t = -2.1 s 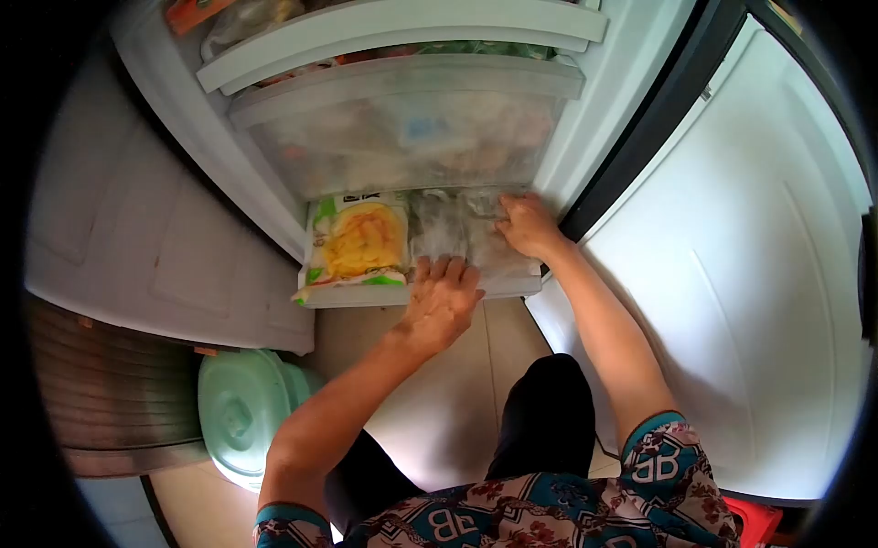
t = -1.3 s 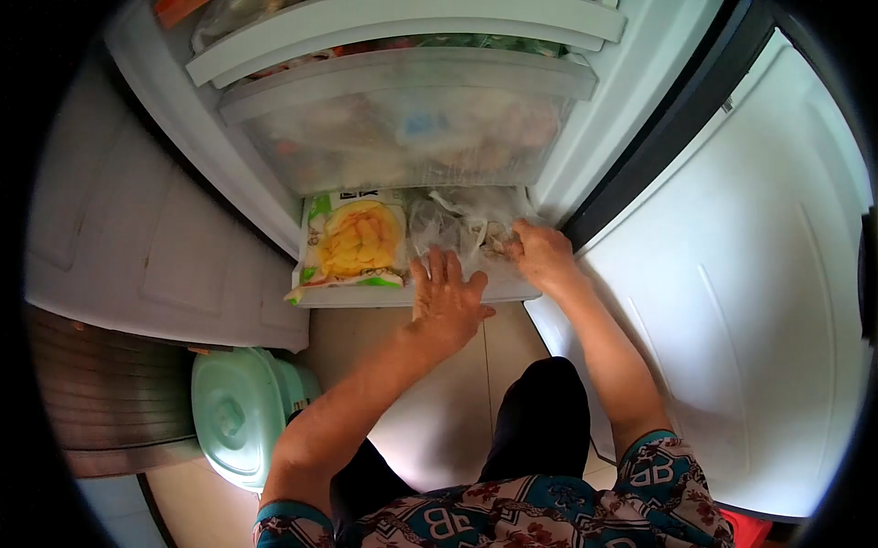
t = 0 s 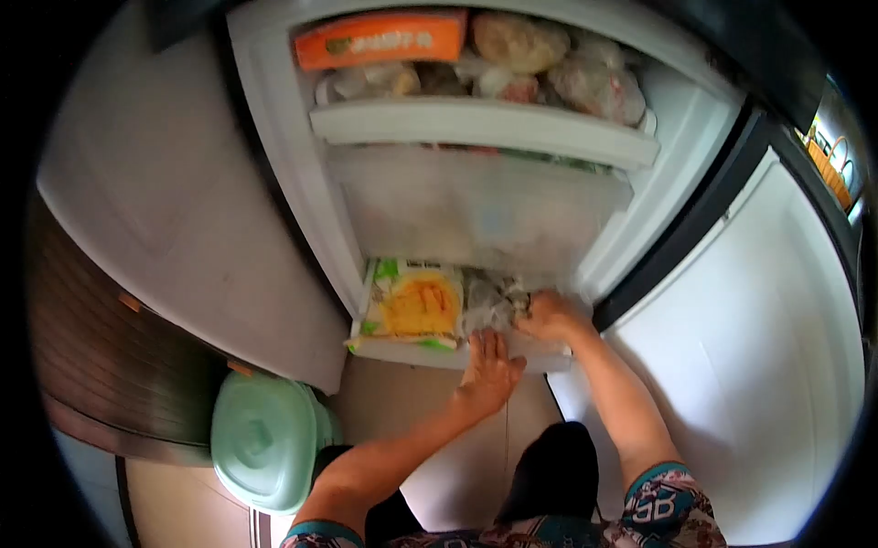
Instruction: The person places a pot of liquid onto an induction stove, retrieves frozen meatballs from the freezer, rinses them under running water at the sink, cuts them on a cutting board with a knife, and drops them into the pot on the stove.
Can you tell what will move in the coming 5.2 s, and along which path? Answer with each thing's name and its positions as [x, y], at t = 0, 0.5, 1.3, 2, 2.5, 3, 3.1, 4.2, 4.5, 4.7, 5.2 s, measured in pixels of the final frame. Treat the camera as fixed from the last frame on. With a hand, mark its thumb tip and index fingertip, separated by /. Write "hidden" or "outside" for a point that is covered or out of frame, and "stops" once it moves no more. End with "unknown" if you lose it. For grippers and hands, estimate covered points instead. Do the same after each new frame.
handful of frozen meatballs: hidden hidden hidden hidden [533, 303] [509, 314] [497, 326] [486, 349] stops
left hand: [503, 375]/[504, 361] [503, 370]/[502, 363] [503, 373]/[506, 362] [505, 370]/[506, 360] [505, 372]/[509, 357] [499, 300]/[524, 304] [487, 307]/[510, 302] [467, 328]/[487, 332] [470, 326]/[493, 331] [472, 328]/[495, 332] [476, 329]/[497, 333]
right hand: [520, 319]/[530, 303] [514, 320]/[528, 307] [518, 308]/[516, 295] [525, 299]/[527, 289] [536, 307]/[538, 300] [509, 326]/[504, 309] [502, 337]/[496, 312] [523, 319]/[529, 301] [522, 318]/[529, 303] [522, 313]/[525, 293] [520, 317]/[519, 301]

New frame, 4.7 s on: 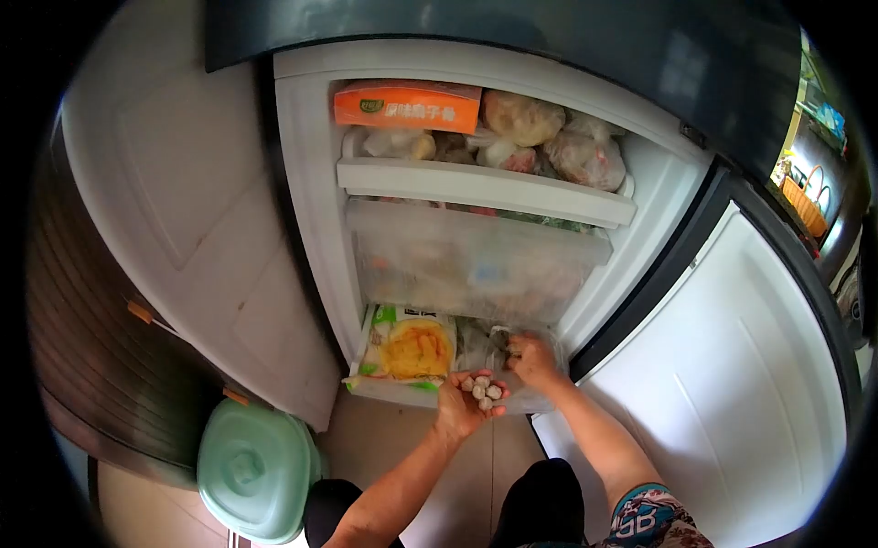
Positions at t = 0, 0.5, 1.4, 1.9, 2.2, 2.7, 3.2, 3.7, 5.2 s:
handful of frozen meatballs: [481, 390] [484, 392] [481, 391] [479, 394] [490, 393] [492, 389] [482, 390] [449, 424] [424, 426]
left hand: [466, 372]/[487, 375] [469, 373]/[488, 375] [466, 372]/[488, 371] [463, 370]/[490, 373] [484, 361]/[501, 369] [487, 362]/[497, 365] [465, 365]/[484, 364] [436, 398]/[454, 397] [427, 409]/[429, 408]
right hand: [510, 359]/[513, 341] [508, 363]/[507, 349] [510, 351]/[512, 343] [490, 365]/[489, 362] [493, 371]/[491, 369] [496, 368]/[497, 370] [511, 344]/[511, 341] [545, 358]/[552, 338] [504, 352]/[503, 342]

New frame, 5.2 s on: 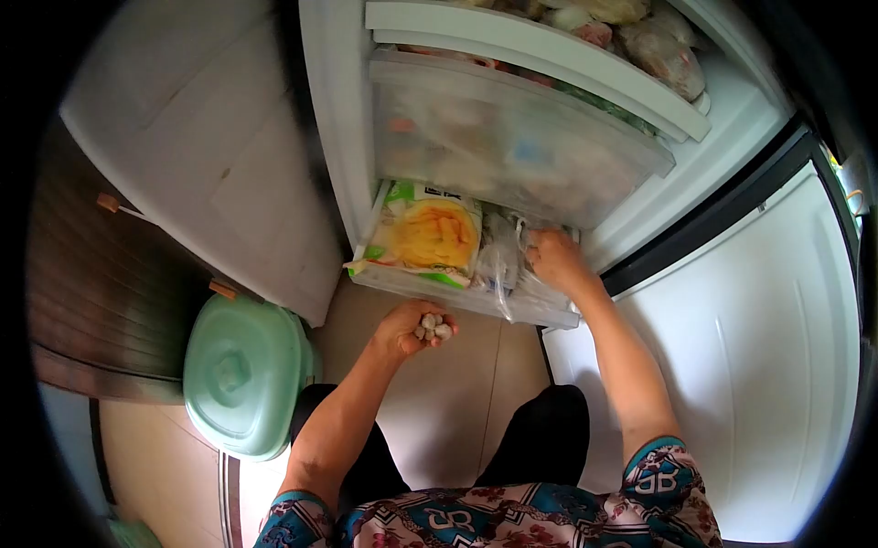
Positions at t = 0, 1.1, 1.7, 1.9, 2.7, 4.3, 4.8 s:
translucent freezer drawer: [469, 271] [469, 271] [479, 228] [480, 231] [475, 196] stops
clear plastic bag of meatballs: [524, 263] [530, 227] [530, 227] [530, 227] hidden hidden hidden
handful of frozen meatballs: [432, 327] [430, 325] [447, 239] [438, 266] [433, 428] hidden hidden
freezer door with white lining: [734, 349] [734, 349] [734, 349] [734, 349] [734, 349] [706, 412] [746, 497]
left hand: [439, 307]/[441, 306] [441, 303]/[443, 308] [456, 221]/[457, 228] [446, 246]/[450, 253] [441, 400]/[449, 405] unknown
right hand: [534, 252]/[533, 240] [500, 318]/[492, 322] [501, 231]/[500, 246] [500, 238]/[501, 252] [465, 240]/[472, 243] [830, 435]/[817, 444] unknown

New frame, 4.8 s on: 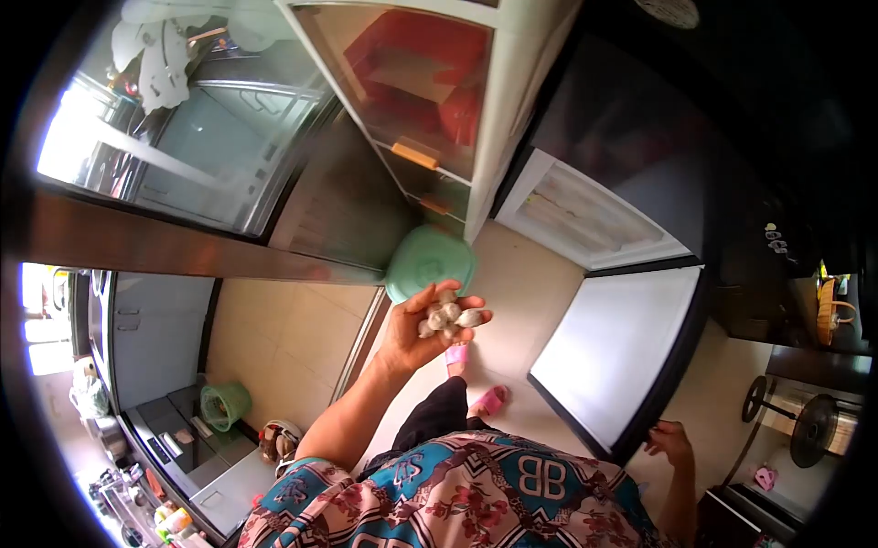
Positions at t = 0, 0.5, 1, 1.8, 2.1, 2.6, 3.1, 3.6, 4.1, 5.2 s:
handful of frozen meatballs: [447, 316] [379, 362] [357, 419] [185, 409] [136, 362] [102, 342] [88, 340] [83, 320] [86, 280] [91, 259]
freezer door with white lining: [620, 353] [606, 263] [570, 227] hidden hidden hidden hidden hidden hidden hidden
chrome gooseneck faucet: hidden hidden hidden [59, 276] [59, 276] [59, 276] [59, 276] [60, 284] [61, 257] [61, 257]
left hand: [430, 284]/[456, 283] [361, 347]/[381, 329] [339, 418]/[346, 393] [176, 401]/[176, 394] [130, 356]/[128, 351] [98, 341]/[98, 337] [86, 341]/[85, 337] [82, 321]/[82, 319] [83, 281]/[84, 275] [90, 257]/[89, 253]
right hand: [651, 429]/[650, 437] [571, 287]/[579, 277] [560, 209]/[574, 177] [175, 409]/[163, 401] [133, 361]/[126, 354] [98, 338]/[93, 339] [60, 309]/[65, 305] [53, 292]/[59, 302] [78, 265]/[83, 258] [87, 260]/[89, 257]

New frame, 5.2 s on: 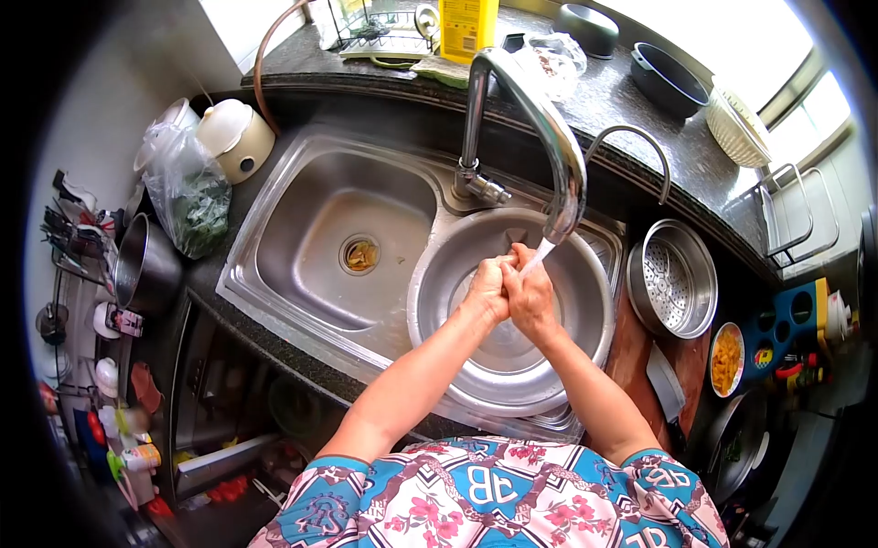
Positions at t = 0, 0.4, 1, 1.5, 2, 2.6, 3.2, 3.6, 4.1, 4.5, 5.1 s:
handful of frozen meatballs: [508, 281] [511, 287] [507, 295] [495, 309] [484, 347] [606, 404] [644, 409] hidden hidden hidden hidden
chrome gooseneck faucet: [521, 89] [521, 89] [523, 106] [519, 126] [538, 111] stops
black-handled kitchen knife: [667, 389] [667, 389] [667, 389] [667, 389] [667, 389] [672, 418] [659, 431] [644, 420] [655, 421] [649, 417] [653, 404]
left hand: [512, 253]/[525, 254] [518, 267]/[519, 264] [514, 273]/[518, 269] [494, 279]/[509, 286] [499, 333]/[502, 329] [619, 411]/[618, 405] [647, 414]/[651, 405] [656, 392]/[655, 386] [647, 408]/[644, 401] stops
right hand: [508, 264]/[513, 251] [518, 275]/[514, 255] [496, 202]/[505, 198] [499, 234]/[505, 214] [596, 384]/[600, 376] [663, 457]/[667, 451] [656, 462]/[655, 461] [644, 458]/[652, 453] [652, 455]/[660, 451] [651, 454]/[655, 451] [654, 444]/[659, 439]

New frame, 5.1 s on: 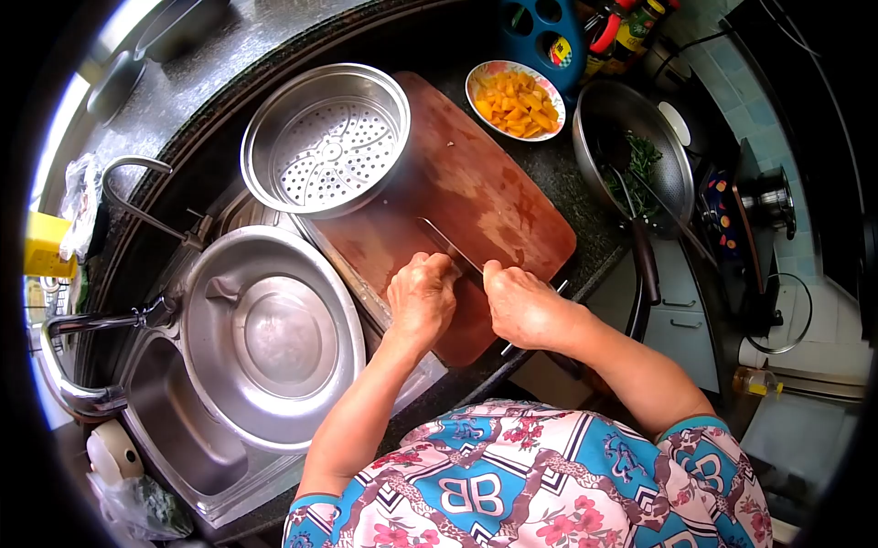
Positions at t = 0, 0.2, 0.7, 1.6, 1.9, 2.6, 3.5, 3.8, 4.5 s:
black-handled kitchen knife: [460, 255] [452, 250] [461, 266] [462, 274] [455, 277] [457, 278] [462, 260] [457, 266] [457, 275]
left hand: [450, 269]/[451, 269] [451, 271]/[451, 270] [419, 270]/[417, 270] [443, 289]/[435, 278] [437, 289]/[434, 277] [432, 287]/[434, 283] [441, 281]/[436, 280] [433, 282]/[420, 277] [432, 292]/[428, 286]
right hand: [501, 302]/[501, 289] [487, 297]/[487, 283] [496, 316]/[504, 306] [499, 320]/[505, 309] [491, 320]/[498, 310] [500, 318]/[499, 309] [494, 308]/[498, 295] [496, 313]/[500, 301] [499, 322]/[503, 310]

